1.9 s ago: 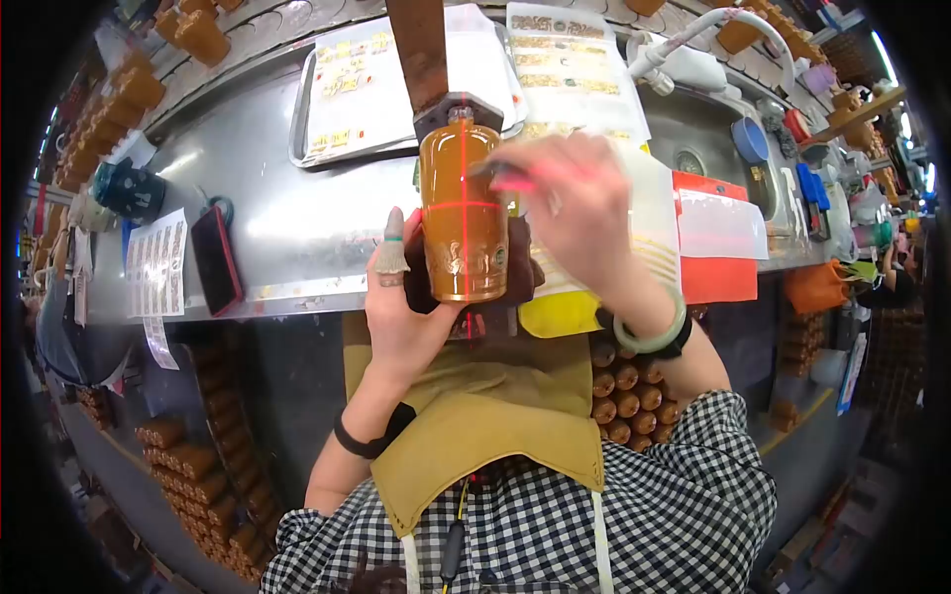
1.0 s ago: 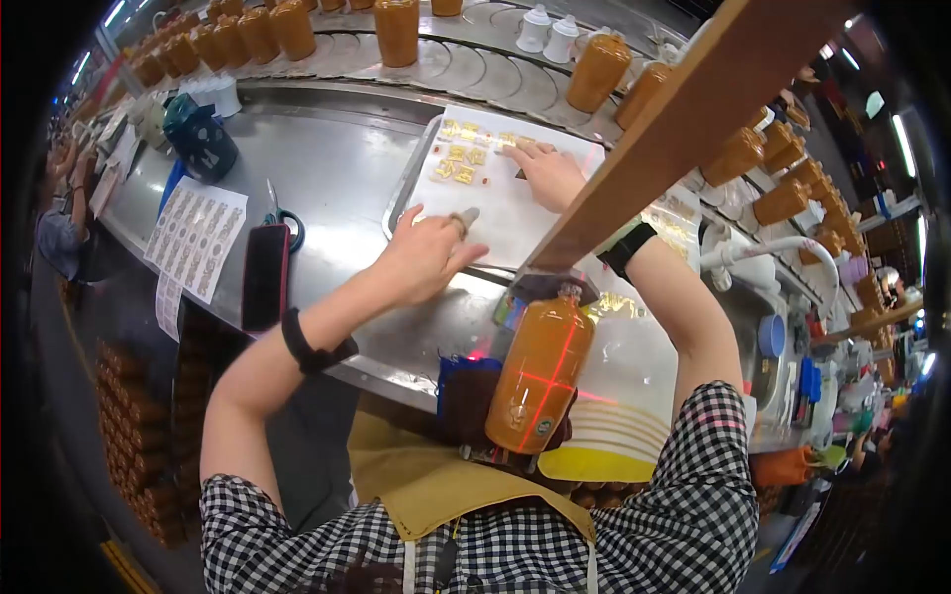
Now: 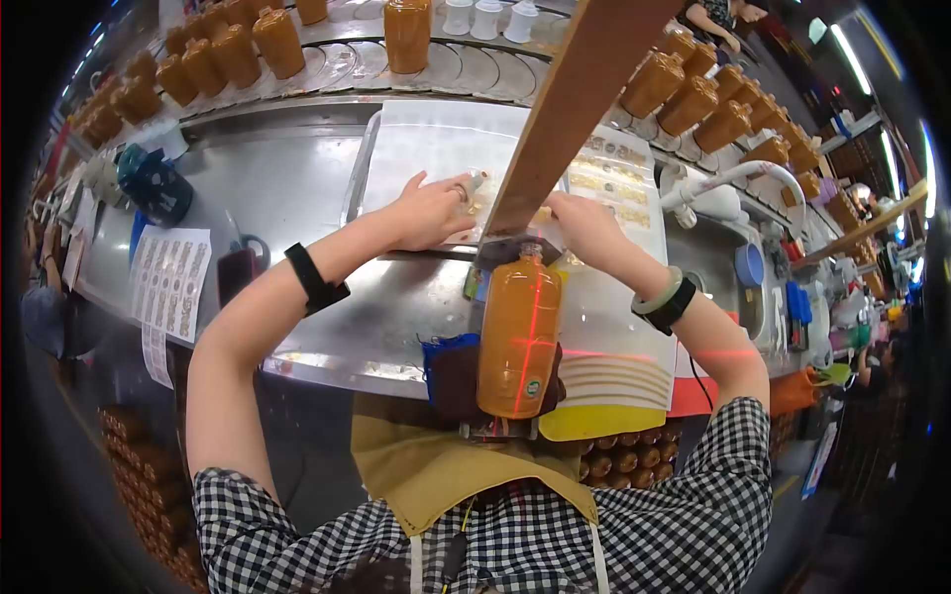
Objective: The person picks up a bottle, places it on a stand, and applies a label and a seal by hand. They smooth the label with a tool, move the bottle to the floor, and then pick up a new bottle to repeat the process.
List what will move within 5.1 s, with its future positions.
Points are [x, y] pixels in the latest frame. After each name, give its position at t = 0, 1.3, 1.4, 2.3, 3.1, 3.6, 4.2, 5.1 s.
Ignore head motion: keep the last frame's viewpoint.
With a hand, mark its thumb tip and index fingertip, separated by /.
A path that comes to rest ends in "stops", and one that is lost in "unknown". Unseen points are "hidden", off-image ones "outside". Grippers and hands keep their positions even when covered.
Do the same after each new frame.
dark scraper: hidden hidden hidden hidden [584, 284] [585, 284] [611, 295] [590, 320]
left hand: [467, 239]/[459, 207] [533, 347]/[495, 273] [532, 347]/[494, 275] [544, 351]/[509, 289] [543, 345]/[504, 283] [540, 352]/[502, 280] [529, 324]/[497, 270] [522, 302]/[500, 259]
right hand: [555, 218]/[541, 200] [691, 269]/[695, 264] [691, 260]/[692, 254] [549, 299]/[537, 285] [547, 285]/[544, 260] [549, 287]/[543, 262] [584, 276]/[573, 251] [546, 319]/[563, 270]

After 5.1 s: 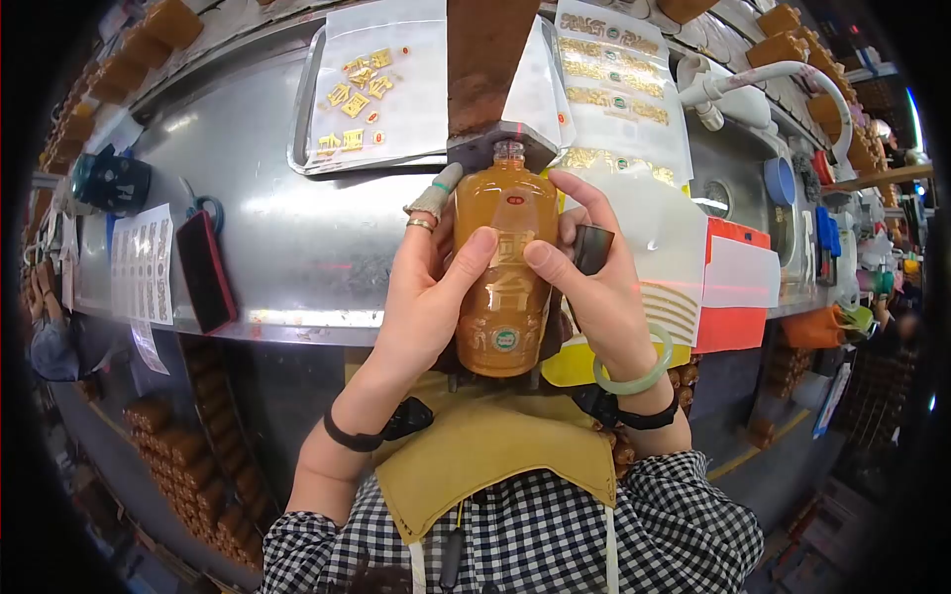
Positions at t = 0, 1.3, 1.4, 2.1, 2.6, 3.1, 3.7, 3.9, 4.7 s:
dark scraper: [590, 249] [591, 245] [590, 246] [588, 241] [590, 242] [605, 186] [563, 139] [497, 175] [580, 236]
left hand: [489, 230]/[463, 171] [495, 231]/[463, 172] [496, 230]/[464, 174] [494, 232]/[464, 174] [495, 231]/[463, 175] [522, 250]/[474, 182] [520, 251]/[462, 175] [520, 253]/[467, 179] [488, 233]/[467, 181]
right hand: [526, 251]/[550, 179] [527, 242]/[549, 178] [525, 240]/[547, 178] [517, 241]/[547, 179] [522, 245]/[548, 175] [527, 193]/[551, 140] [583, 134]/[568, 81] [534, 185]/[493, 152] [519, 239]/[537, 178]

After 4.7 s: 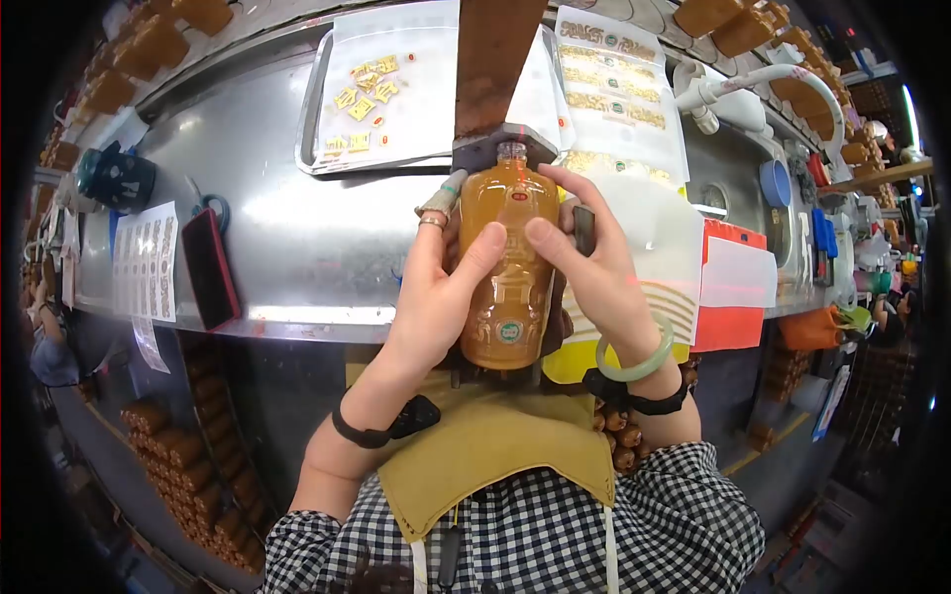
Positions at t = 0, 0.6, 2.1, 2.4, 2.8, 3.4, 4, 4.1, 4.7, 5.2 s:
dark scraper: [582, 230] [587, 271] [541, 248] [577, 276] [594, 235] [615, 243] [611, 221] [616, 202] [550, 258] [498, 302]
left hand: [496, 226]/[475, 179] [506, 280]/[465, 197] [427, 252]/[460, 208] [487, 274]/[466, 210] [499, 282]/[472, 210] [519, 335]/[539, 231] [504, 287]/[523, 190] [507, 282]/[520, 185] [320, 287]/[370, 170] [306, 304]/[362, 197]
right hand: [525, 232]/[541, 176] [525, 280]/[559, 197] [548, 318]/[530, 299] [576, 284]/[586, 248] [589, 239]/[602, 222] [619, 244]/[633, 216] [621, 223]/[629, 183] [625, 203]/[640, 157] [513, 173]/[488, 142] [531, 310]/[509, 319]

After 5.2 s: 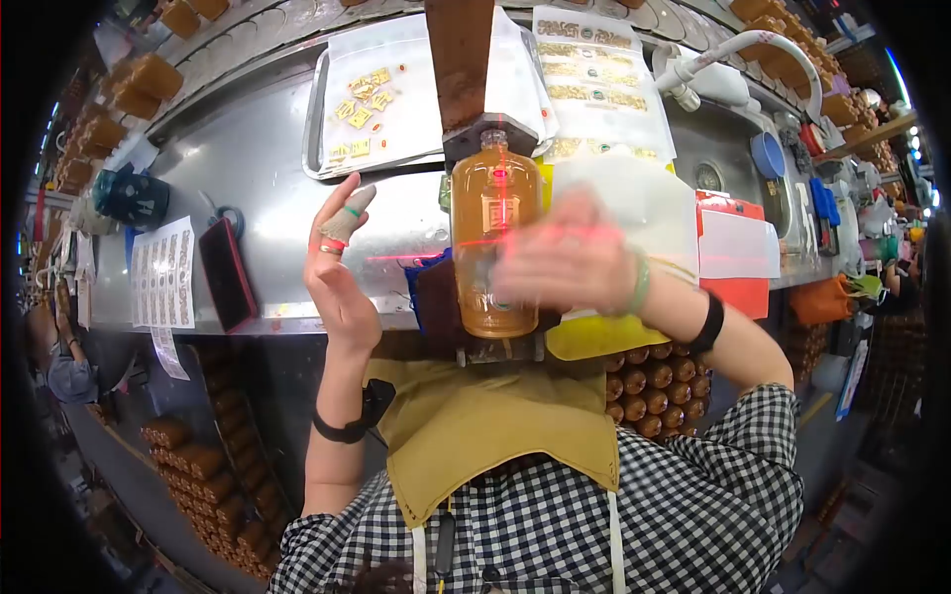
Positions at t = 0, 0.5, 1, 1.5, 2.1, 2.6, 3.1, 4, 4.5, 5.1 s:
dark scraper: [490, 270] [591, 149] [490, 383] [522, 335] [652, 310] [769, 237] [753, 238] [697, 243] [618, 314] [564, 352]
left hand: [315, 270]/[364, 187] [537, 372]/[533, 268] [506, 351]/[449, 248] [496, 318]/[449, 245] [507, 322]/[516, 271] [503, 319]/[514, 264] [498, 316]/[502, 262] [440, 391]/[404, 364] [298, 382]/[287, 372] [255, 322]/[276, 299]
right hand: [523, 278]/[501, 283] [593, 157]/[604, 138] [532, 393]/[509, 396] [536, 364]/[512, 359] [624, 300]/[641, 291] [766, 239]/[766, 235] [766, 188]/[759, 177] [679, 219]/[679, 214] [586, 288]/[583, 272] [528, 324]/[537, 305]

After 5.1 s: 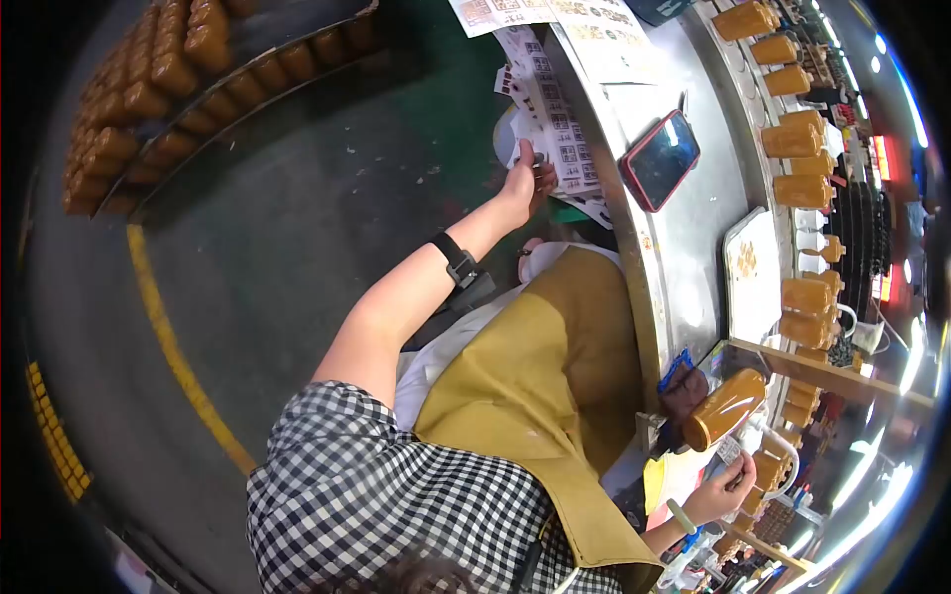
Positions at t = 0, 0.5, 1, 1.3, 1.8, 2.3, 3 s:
dark scraper: [736, 478] [728, 473] [726, 473] [728, 473] [726, 480] [710, 510] [708, 517]
sheet of square character decals: [557, 131] [562, 134] [561, 131] [559, 131] [518, 169] [741, 377] [719, 494]
left hand: [527, 138]/[547, 158] [531, 135]/[556, 161] [536, 133]/[556, 153] [582, 152]/[569, 146] [494, 237]/[495, 219] [662, 425]/[684, 405] [734, 458]/[756, 430]
right hand: [742, 459]/[744, 456] [735, 453]/[735, 449] [733, 452]/[733, 448] [735, 453]/[735, 449] [733, 461]/[733, 457] [703, 496]/[712, 499] [720, 504]/[716, 501]

